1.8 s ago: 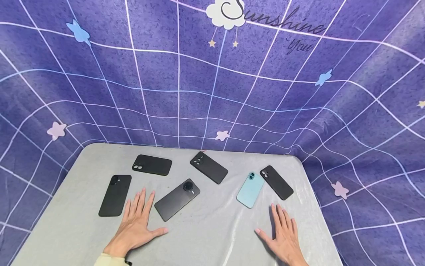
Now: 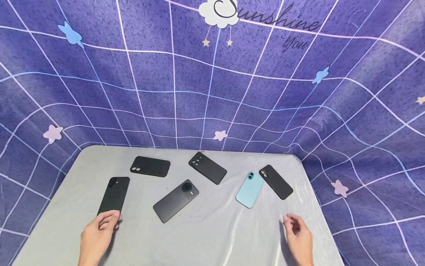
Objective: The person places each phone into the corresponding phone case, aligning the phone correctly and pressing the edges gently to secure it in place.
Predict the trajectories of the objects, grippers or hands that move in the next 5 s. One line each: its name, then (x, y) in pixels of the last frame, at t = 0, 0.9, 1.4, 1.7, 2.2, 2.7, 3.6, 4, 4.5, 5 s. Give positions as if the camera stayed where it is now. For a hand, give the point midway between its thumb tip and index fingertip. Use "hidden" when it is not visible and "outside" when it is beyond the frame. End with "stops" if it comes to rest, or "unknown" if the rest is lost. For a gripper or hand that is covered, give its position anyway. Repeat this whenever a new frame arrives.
left hand: (114, 212) (90, 203) (95, 200) (96, 200) (97, 197) (100, 195) (104, 197) (107, 199) stops
right hand: (282, 216) (244, 185) (207, 175) (194, 170) (173, 167) (158, 163) (149, 162) (149, 164) stops

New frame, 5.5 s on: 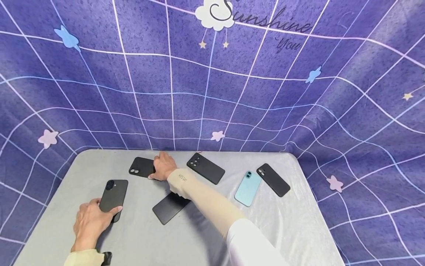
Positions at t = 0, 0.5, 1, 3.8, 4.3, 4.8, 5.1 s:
black smartphone: (114, 199) (114, 199) (114, 199) (118, 198) (117, 201) (117, 205) (117, 207)
black phone case: (145, 168) (146, 168) (147, 169) (147, 180) (137, 185) (129, 191) (127, 194)
left hand: (105, 204) (104, 204) (101, 198) (106, 194) unknown
right hand: (148, 169) (148, 169) (150, 166) (149, 177) (139, 184) (133, 191) (130, 194)

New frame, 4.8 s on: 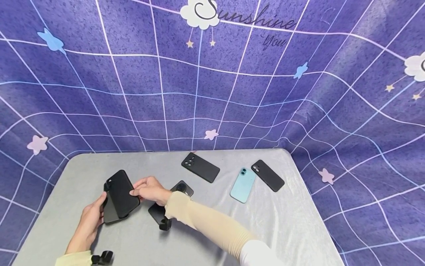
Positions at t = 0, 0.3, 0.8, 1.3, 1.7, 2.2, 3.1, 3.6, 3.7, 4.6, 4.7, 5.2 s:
black smartphone: (112, 208) (111, 210) (113, 207) (116, 202) (118, 201) stops
left hand: (106, 196) (102, 199) (104, 196) (106, 193) (110, 194) (113, 193) (111, 193) (110, 190) (110, 190) (110, 194) (110, 193) (103, 193)
right hand: (127, 193) (124, 196) (124, 199) (124, 198) (124, 199) (124, 199) (124, 200) (121, 201) (120, 202) (123, 202) stops

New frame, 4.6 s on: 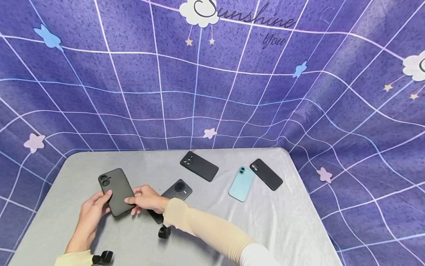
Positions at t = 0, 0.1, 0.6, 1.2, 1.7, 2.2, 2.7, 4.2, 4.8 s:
black smartphone: (117, 195) (117, 195) (117, 197) (115, 203) (115, 205) (111, 200) (108, 197) stops
black phone case: (117, 192) (117, 192) (117, 194) (115, 201) (115, 203) (111, 196) stops
left hand: (108, 192) (108, 192) (101, 192) (92, 194) (91, 196) (86, 197) stops
right hand: (122, 201) (122, 201) (125, 201) (122, 206) (125, 201) (125, 192) stops

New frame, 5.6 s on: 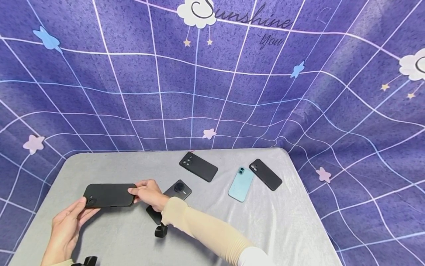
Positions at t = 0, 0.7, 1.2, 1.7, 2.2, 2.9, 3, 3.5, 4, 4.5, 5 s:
black phone case: (110, 195) (106, 198) (107, 202) stops

